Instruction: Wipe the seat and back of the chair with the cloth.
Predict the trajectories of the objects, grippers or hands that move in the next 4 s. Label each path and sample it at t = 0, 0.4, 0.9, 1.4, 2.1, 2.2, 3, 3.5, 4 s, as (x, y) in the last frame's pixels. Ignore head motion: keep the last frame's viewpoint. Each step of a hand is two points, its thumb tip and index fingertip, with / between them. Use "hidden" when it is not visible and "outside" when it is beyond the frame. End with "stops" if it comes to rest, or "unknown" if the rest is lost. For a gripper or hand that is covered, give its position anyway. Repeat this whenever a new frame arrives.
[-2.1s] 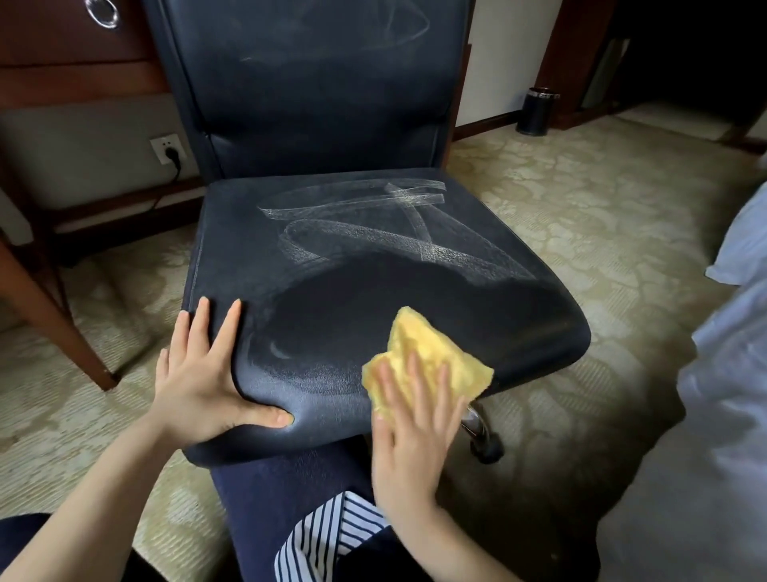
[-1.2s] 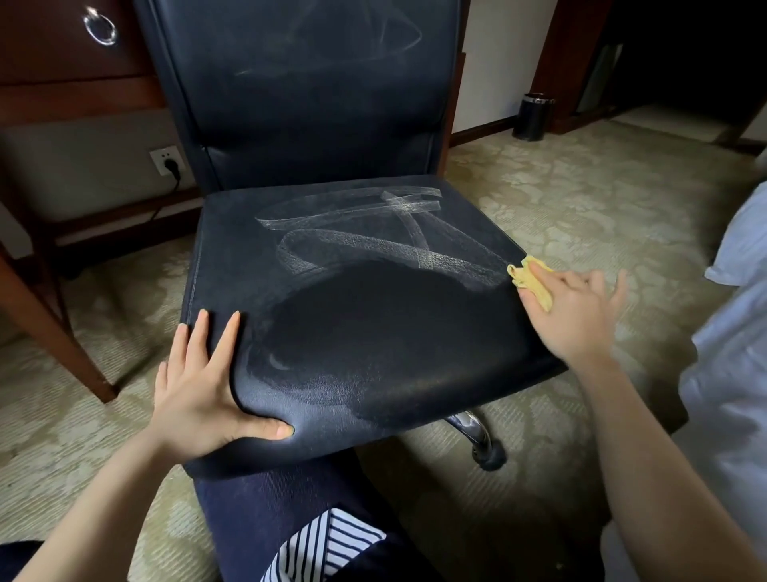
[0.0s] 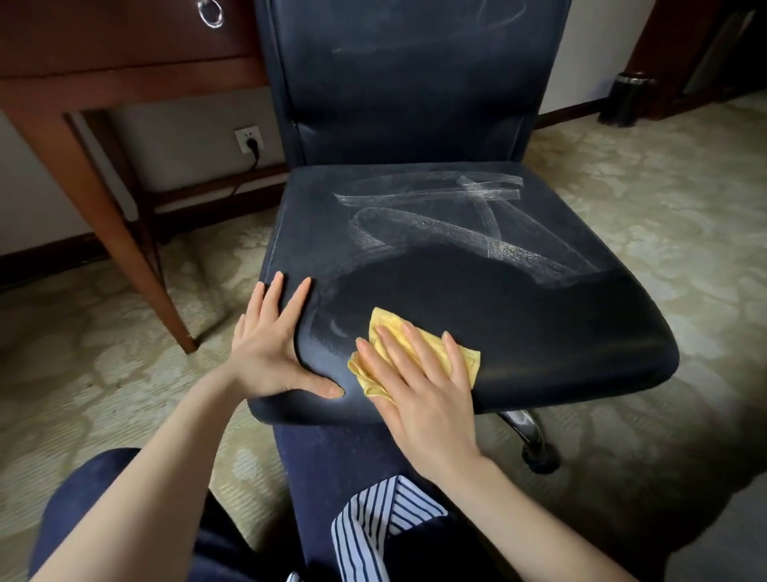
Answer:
yellow cleaning cloth: (410, 356) (542, 353) (496, 292) (368, 260) (403, 394) (391, 383) (303, 256) (291, 342) (392, 419)
left hand: (342, 394)/(310, 274) (339, 397)/(308, 274) (343, 396)/(311, 274) (344, 394)/(303, 273) (319, 424)/(246, 335) (312, 424)/(245, 334) (309, 411)/(237, 337) (257, 445)/(220, 389) (307, 390)/(295, 332)
right hand: (376, 386)/(366, 336) (523, 376)/(535, 333) (469, 289)/(459, 262) (335, 269)/(324, 247) (399, 415)/(360, 405) (385, 409)/(345, 389) (272, 251)/(268, 240) (269, 380)/(246, 355) (389, 429)/(349, 439)

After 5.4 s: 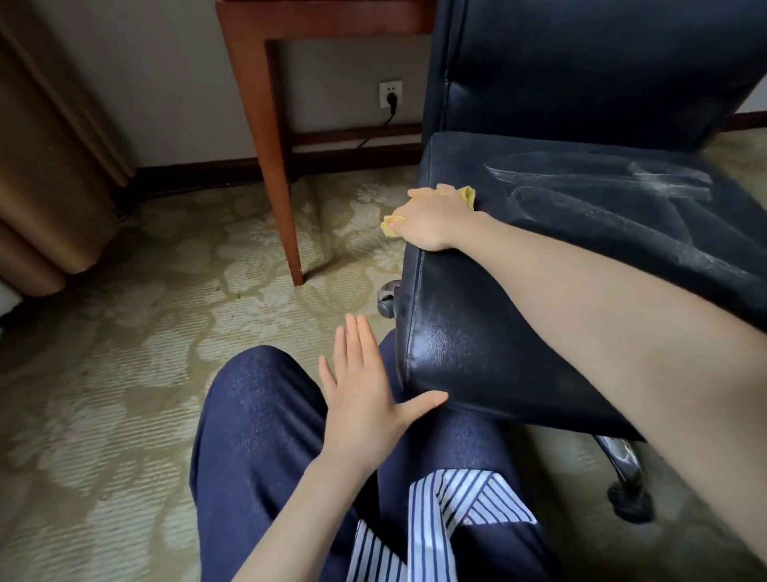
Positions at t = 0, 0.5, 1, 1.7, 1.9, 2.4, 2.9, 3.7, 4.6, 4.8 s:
yellow cleaning cloth: (430, 212) (429, 293) (506, 358) (463, 224) (434, 253) (478, 385) (674, 380) outside (593, 459) (624, 417)
black leather swivel chair: (593, 226) (593, 226) (593, 226) (593, 226) (593, 226) (593, 226) (593, 226) (598, 226) (644, 240) (645, 241)
left hand: (446, 395)/(352, 311) (456, 402)/(342, 306) (457, 404)/(344, 308) (345, 340)/(340, 291) (335, 293)/(337, 259) (463, 294)/(461, 255) (471, 307)/(449, 267) (453, 247)/(432, 202) (562, 302)/(543, 260) (537, 294)/(520, 251)
right hand: (395, 216)/(400, 230) (397, 327)/(388, 324) (505, 397)/(456, 362) (428, 224)/(417, 215) (389, 265)/(382, 274) (462, 404)/(427, 397) (672, 408)/(622, 356) outside (568, 471)/(546, 446) (582, 430)/(584, 383)

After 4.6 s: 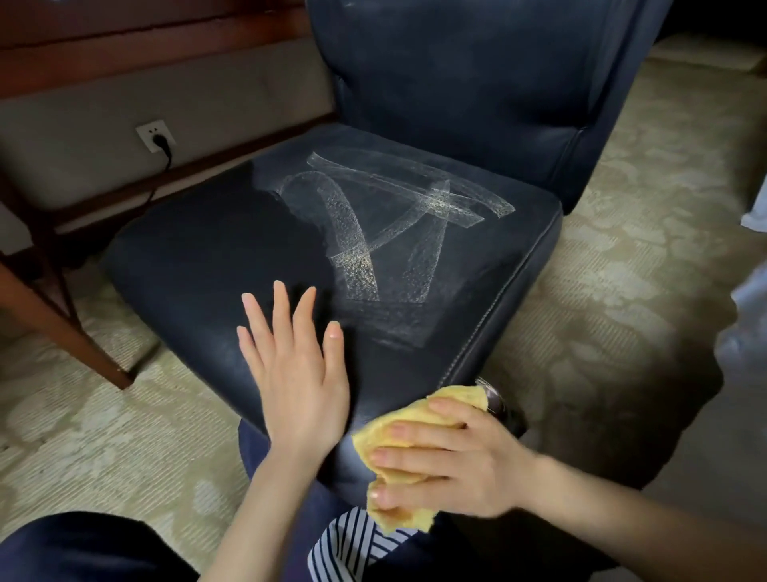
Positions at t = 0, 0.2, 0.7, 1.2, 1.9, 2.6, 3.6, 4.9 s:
yellow cleaning cloth: (413, 454) (423, 399) (512, 252) (464, 270) (433, 330) (549, 222) (322, 273) (335, 435)
black leather swivel chair: (381, 230) (382, 232) (383, 231) (383, 231) (383, 231) (397, 225) (378, 214) (381, 214)
left hand: (328, 322)/(307, 283) (306, 323)/(282, 282) (311, 324)/(262, 286) (298, 321)/(249, 287) (285, 326)/(255, 287) (291, 328)/(264, 294) (242, 330)/(231, 274) (238, 332)/(237, 276)
right hand: (402, 475)/(365, 471) (401, 427)/(379, 388) (512, 233)/(508, 211) (437, 274)/(420, 252) (412, 350)/(398, 311) (550, 209)/(538, 195) (304, 289)/(280, 272) (321, 469)/(292, 492)

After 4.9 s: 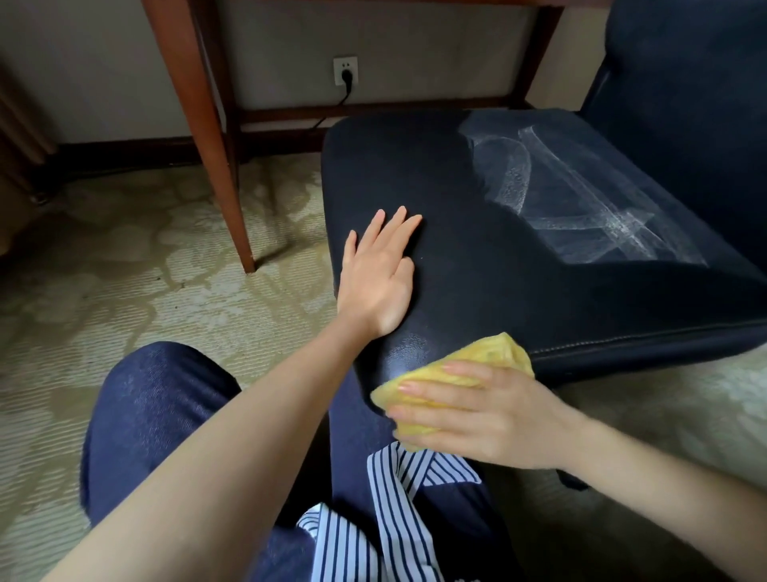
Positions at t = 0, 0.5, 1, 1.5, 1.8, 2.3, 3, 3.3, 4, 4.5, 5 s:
yellow cleaning cloth: (453, 384) (519, 352) (498, 244) (458, 232) (505, 290) (677, 281) (561, 251) (627, 291) (734, 265) (655, 315) (731, 265)
left hand: (397, 258)/(416, 210) (400, 257)/(414, 210) (402, 258)/(397, 196) (410, 237)/(393, 194) (416, 242)/(403, 199) (461, 242)/(429, 193) (481, 224)/(458, 190) (478, 226)/(456, 190) (478, 224)/(454, 192) (464, 222)/(441, 194) (507, 233)/(476, 196)
right hand: (429, 406)/(399, 411) (499, 361)/(469, 345) (484, 241)/(461, 217) (432, 244)/(409, 217) (485, 310)/(454, 276) (660, 264)/(645, 239) (535, 260)/(518, 228) (609, 299)/(587, 263) (722, 246)/(709, 231) (647, 325)/(642, 285) (729, 233)/(717, 225)

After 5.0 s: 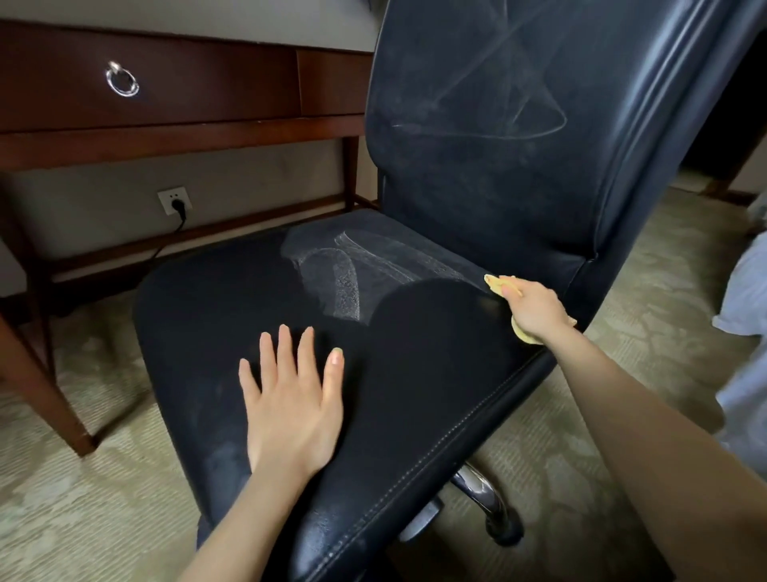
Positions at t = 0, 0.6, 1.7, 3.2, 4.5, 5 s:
yellow cleaning cloth: (521, 307) (378, 308) (431, 292) (353, 406) (357, 303) (398, 351)
black leather swivel chair: (391, 298) (373, 291) (361, 290) (343, 297) (343, 297) (350, 307)
left hand: (330, 359)/(303, 319) (405, 328)/(383, 320) (272, 369)/(230, 335) (260, 376)/(238, 322) (436, 449)/(379, 362) (416, 442)/(390, 355)
right hand: (509, 286)/(502, 279) (356, 305)/(344, 292) (419, 288)/(410, 280) (346, 428)/(312, 400) (350, 313)/(329, 296) (381, 375)/(352, 355)

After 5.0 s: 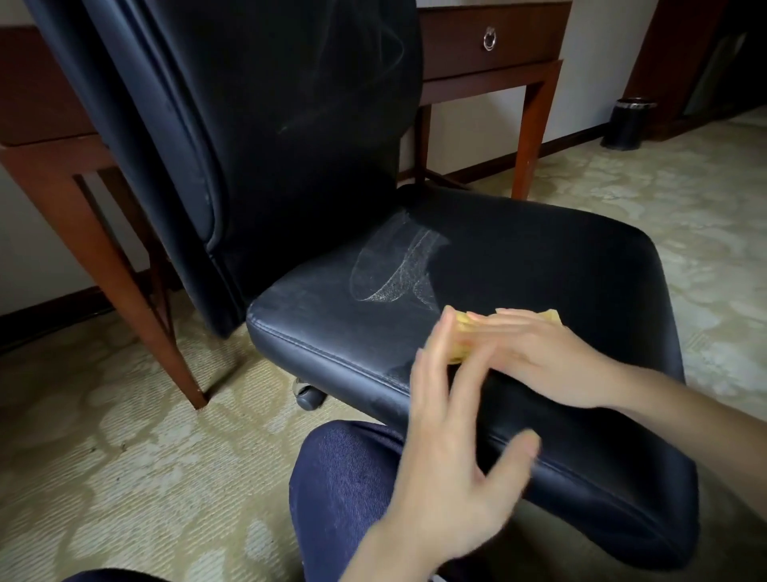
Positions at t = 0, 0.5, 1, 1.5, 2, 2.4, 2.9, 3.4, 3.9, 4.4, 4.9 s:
yellow cleaning cloth: (497, 329) (508, 368) (441, 267) (423, 296) (437, 359) (465, 366) (439, 250) (423, 289) (427, 303) (389, 324) (451, 216)
left hand: (530, 427)/(501, 332) (359, 331)/(326, 286) (349, 328)/(325, 287) (342, 327)/(327, 287) (342, 326)/(329, 288) (344, 326)/(330, 289) (327, 278)/(313, 249) (335, 277)/(330, 251) (331, 287)/(317, 255) (323, 276)/(315, 250) (312, 264)/(311, 234)
right hand: (477, 353)/(447, 331) (501, 383)/(465, 359) (432, 270)/(414, 258) (414, 307)/(387, 286) (436, 380)/(399, 363) (461, 335)/(444, 313) (438, 221)/(441, 210) (412, 276)/(416, 266) (426, 302)/(435, 293) (390, 348)/(381, 329) (451, 221)/(452, 214)

